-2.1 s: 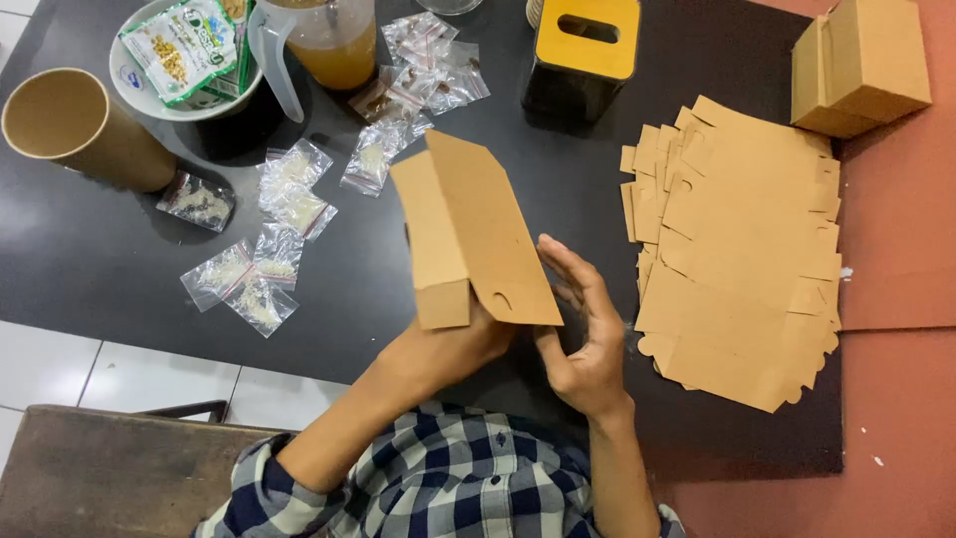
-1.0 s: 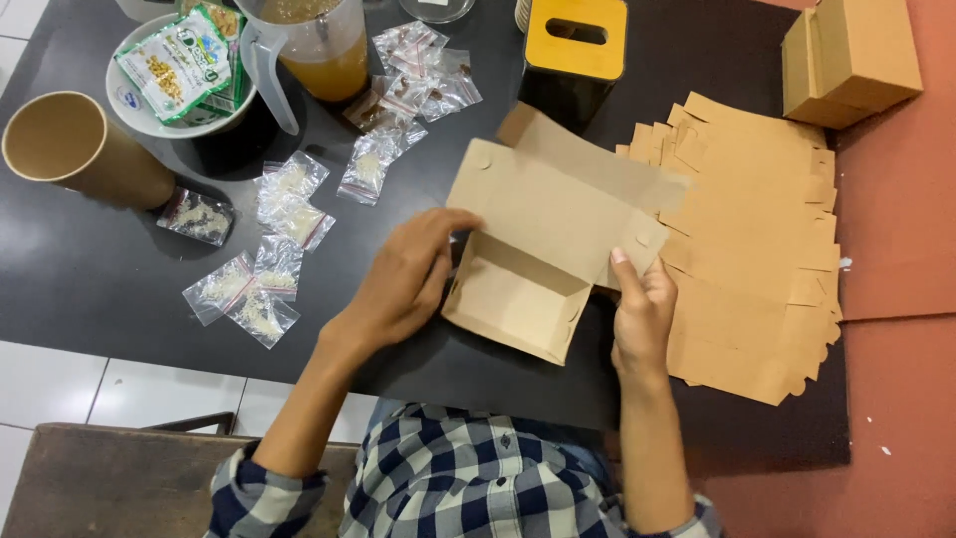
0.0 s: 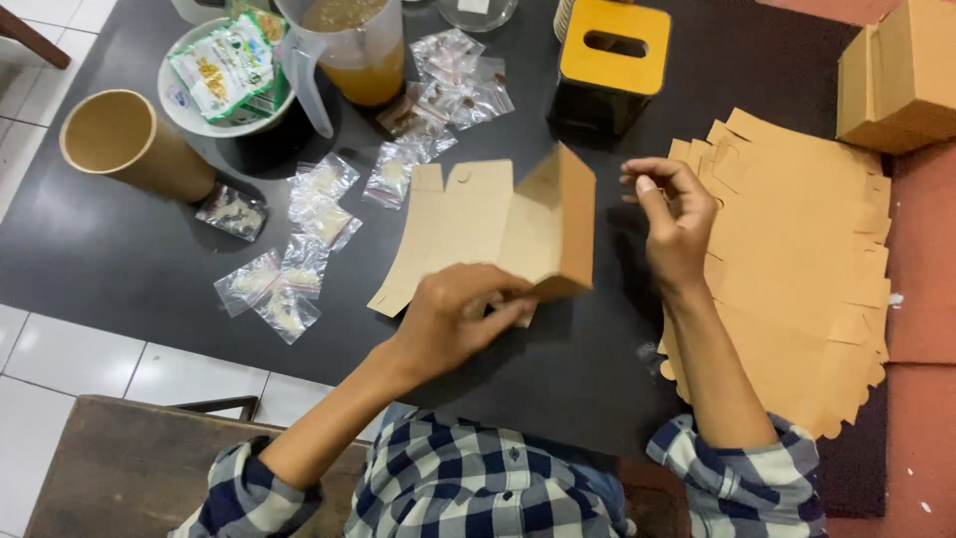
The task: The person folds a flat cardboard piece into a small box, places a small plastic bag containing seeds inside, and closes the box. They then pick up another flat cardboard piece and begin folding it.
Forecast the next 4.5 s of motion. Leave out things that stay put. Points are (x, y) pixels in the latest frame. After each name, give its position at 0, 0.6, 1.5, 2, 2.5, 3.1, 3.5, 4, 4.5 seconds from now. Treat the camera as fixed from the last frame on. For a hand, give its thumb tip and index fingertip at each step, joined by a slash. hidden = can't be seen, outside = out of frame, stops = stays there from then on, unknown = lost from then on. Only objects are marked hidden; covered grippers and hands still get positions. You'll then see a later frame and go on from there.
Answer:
brown cardboard folding box: (493, 232) (522, 179) (531, 184) (537, 185) (535, 184) (537, 184) (526, 217) (540, 266) (513, 263)
left hand: (530, 308)/(538, 293) (577, 168)/(568, 160) (577, 199)/(574, 197) (579, 214)/(577, 199) (582, 213)/(582, 183) (584, 210)/(573, 186) (581, 275)/(607, 226) (556, 379)/(603, 360) (495, 351)/(500, 348)
right hand: (641, 178)/(631, 168) (603, 210)/(611, 173) (596, 204)/(601, 212) (605, 197)/(610, 199) (609, 197)/(607, 190) (606, 200)/(613, 175) (644, 176)/(590, 169) (665, 170)/(587, 177) (591, 225)/(595, 183)

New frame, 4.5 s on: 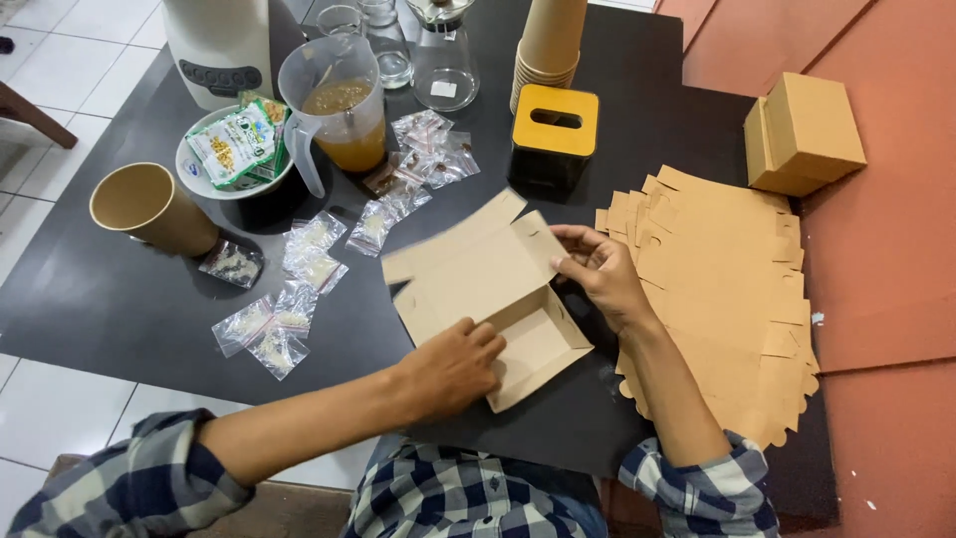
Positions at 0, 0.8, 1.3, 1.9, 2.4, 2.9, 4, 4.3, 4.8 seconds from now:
brown cardboard folding box: (485, 299) (467, 280) (453, 246) (439, 250) (434, 259) (436, 257) stops
left hand: (473, 380)/(477, 378) (493, 218)/(484, 258) (487, 266)/(487, 261) (486, 278)/(482, 276) (491, 292)/(486, 284) (489, 294)/(482, 286) (490, 289)/(482, 281) (496, 298)/(477, 283) (492, 285)/(485, 280)
right hand: (549, 263)/(551, 229) (530, 269)/(534, 264) (531, 264)/(527, 253) (517, 279)/(516, 281) (506, 280)/(508, 280) (514, 272)/(514, 274) (498, 284)/(504, 278) (489, 291)/(491, 281) (492, 291)/(511, 259)

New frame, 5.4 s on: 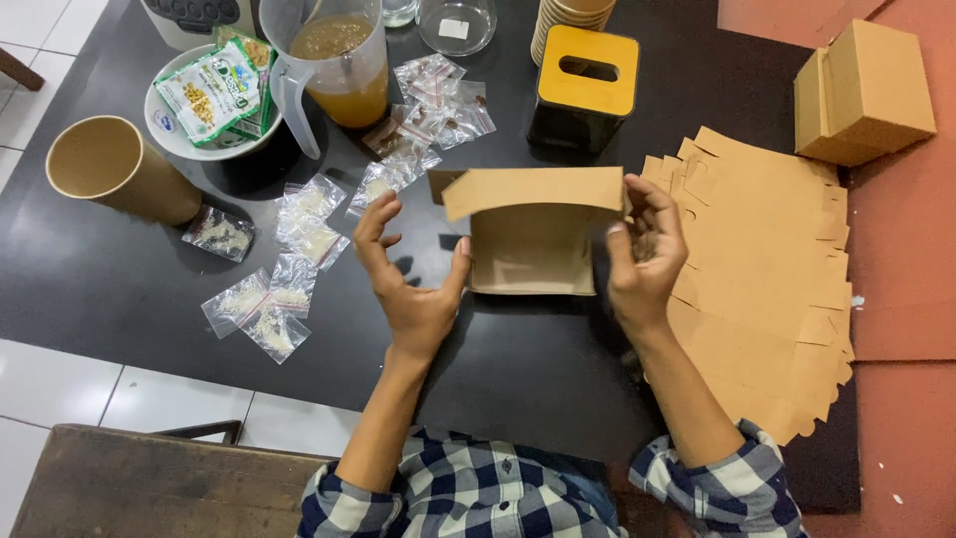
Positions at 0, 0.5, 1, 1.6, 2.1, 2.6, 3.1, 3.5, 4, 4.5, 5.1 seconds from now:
brown cardboard folding box: (532, 227) (556, 240) (576, 246) (575, 254) (576, 254) (578, 254) (583, 259) (593, 267) (591, 262) (599, 273) (604, 274)
left hand: (462, 237)/(395, 203) (470, 247)/(467, 247) (510, 272)/(509, 263) (509, 271)/(507, 265) (512, 276)/(509, 272) (513, 271)/(510, 266) (530, 296)/(509, 277) (527, 285)/(511, 268) (524, 279)/(509, 265) (525, 274)/(516, 256) (526, 281)/(541, 263)
right hand: (615, 221)/(633, 179) (634, 229)/(668, 208) (545, 276)/(553, 277) (534, 275)/(534, 275) (535, 278)/(535, 274) (532, 278)/(531, 268) (543, 284)/(541, 272) (542, 287)/(538, 274) (539, 270)/(540, 275) (529, 272)/(534, 264) (541, 275)/(541, 269)

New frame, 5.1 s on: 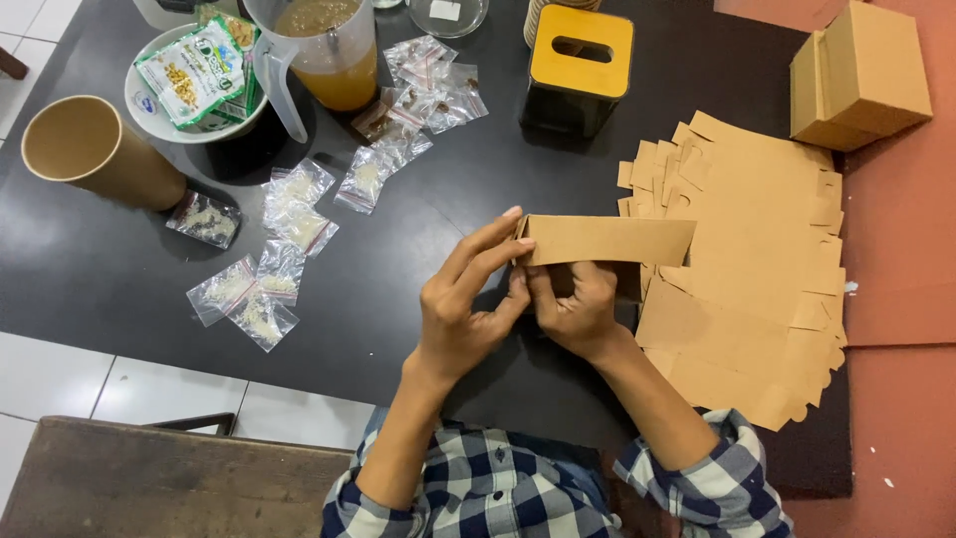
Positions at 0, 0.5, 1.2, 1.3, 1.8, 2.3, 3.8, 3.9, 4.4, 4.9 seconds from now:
brown cardboard folding box: (597, 257) (602, 264) (595, 265) (593, 267) (594, 270) (588, 275) (499, 230) (499, 229) (496, 243) (496, 236)
left hand: (518, 264)/(533, 245) (517, 261)/(538, 242) (507, 254)/(525, 237) (503, 254)/(524, 235) (505, 250)/(516, 233) (496, 246)/(500, 249) (473, 190)/(465, 172) (479, 193)/(472, 168) (474, 194)/(466, 169) (465, 196)/(467, 180)
right hand: (534, 260)/(535, 254) (522, 255)/(524, 258) (525, 259)/(526, 257) (526, 263)/(525, 261) (520, 257)/(514, 269) (484, 279)/(491, 268) (482, 312)/(471, 310) (482, 309)/(471, 305) (449, 160)/(455, 163) (461, 57)/(468, 58)

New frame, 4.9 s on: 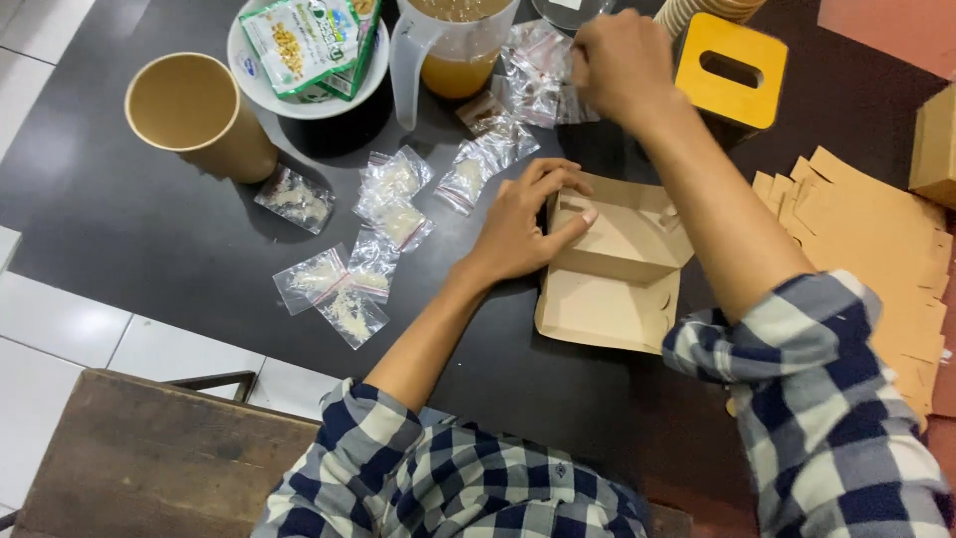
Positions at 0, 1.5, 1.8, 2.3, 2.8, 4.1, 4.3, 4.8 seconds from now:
small zip bag of dark seeds: (575, 90) (597, 300) (584, 297) (599, 312) (593, 306) (572, 305) stops
right hand: (581, 54)/(586, 54) (658, 300)/(645, 292) (604, 317)/(582, 308) (611, 335)/(623, 337) (601, 315)/(607, 318) (451, 219)/(453, 221) (426, 257)/(425, 215) (423, 223)/(419, 224)

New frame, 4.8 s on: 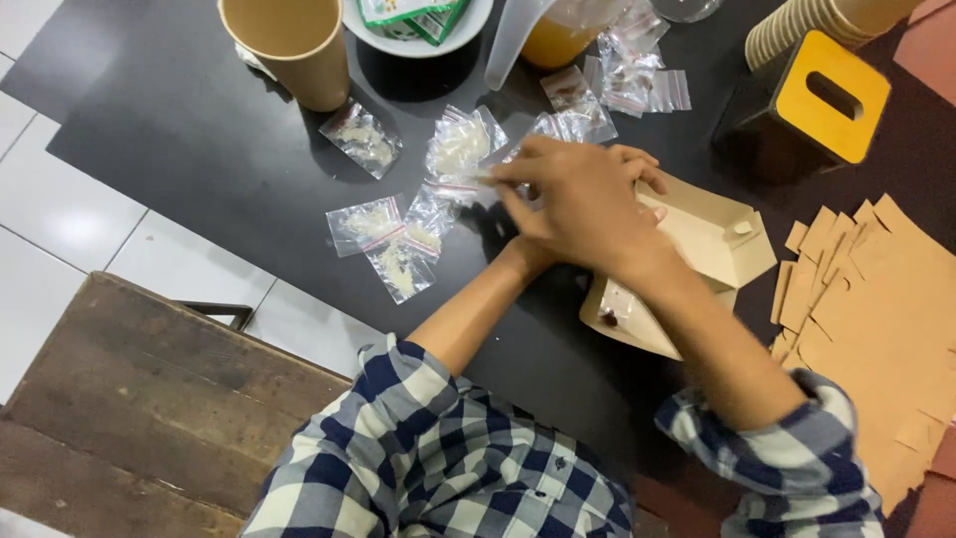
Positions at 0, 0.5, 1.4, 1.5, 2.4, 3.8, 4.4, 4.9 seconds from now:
brown cardboard folding box: (680, 262) (678, 268) (688, 268) (687, 267) (708, 258) (729, 224) stops
small zip bag of white seeds: (466, 182) (713, 287) (635, 309) (637, 305) (676, 288) hidden hidden hidden
left hand: (658, 215)/(660, 194) (659, 215)/(664, 193) (669, 214)/(675, 196) (668, 214)/(674, 195) (699, 236)/(695, 142) (717, 306)/(713, 187) (715, 299)/(708, 186) (713, 298)/(706, 180)
right hand: (501, 185)/(495, 185) (735, 264)/(729, 276) (657, 338)/(645, 321) (655, 329)/(646, 304) (777, 275)/(783, 238) (745, 301)/(794, 240) (745, 303)/(787, 247) (744, 301)/(784, 246)

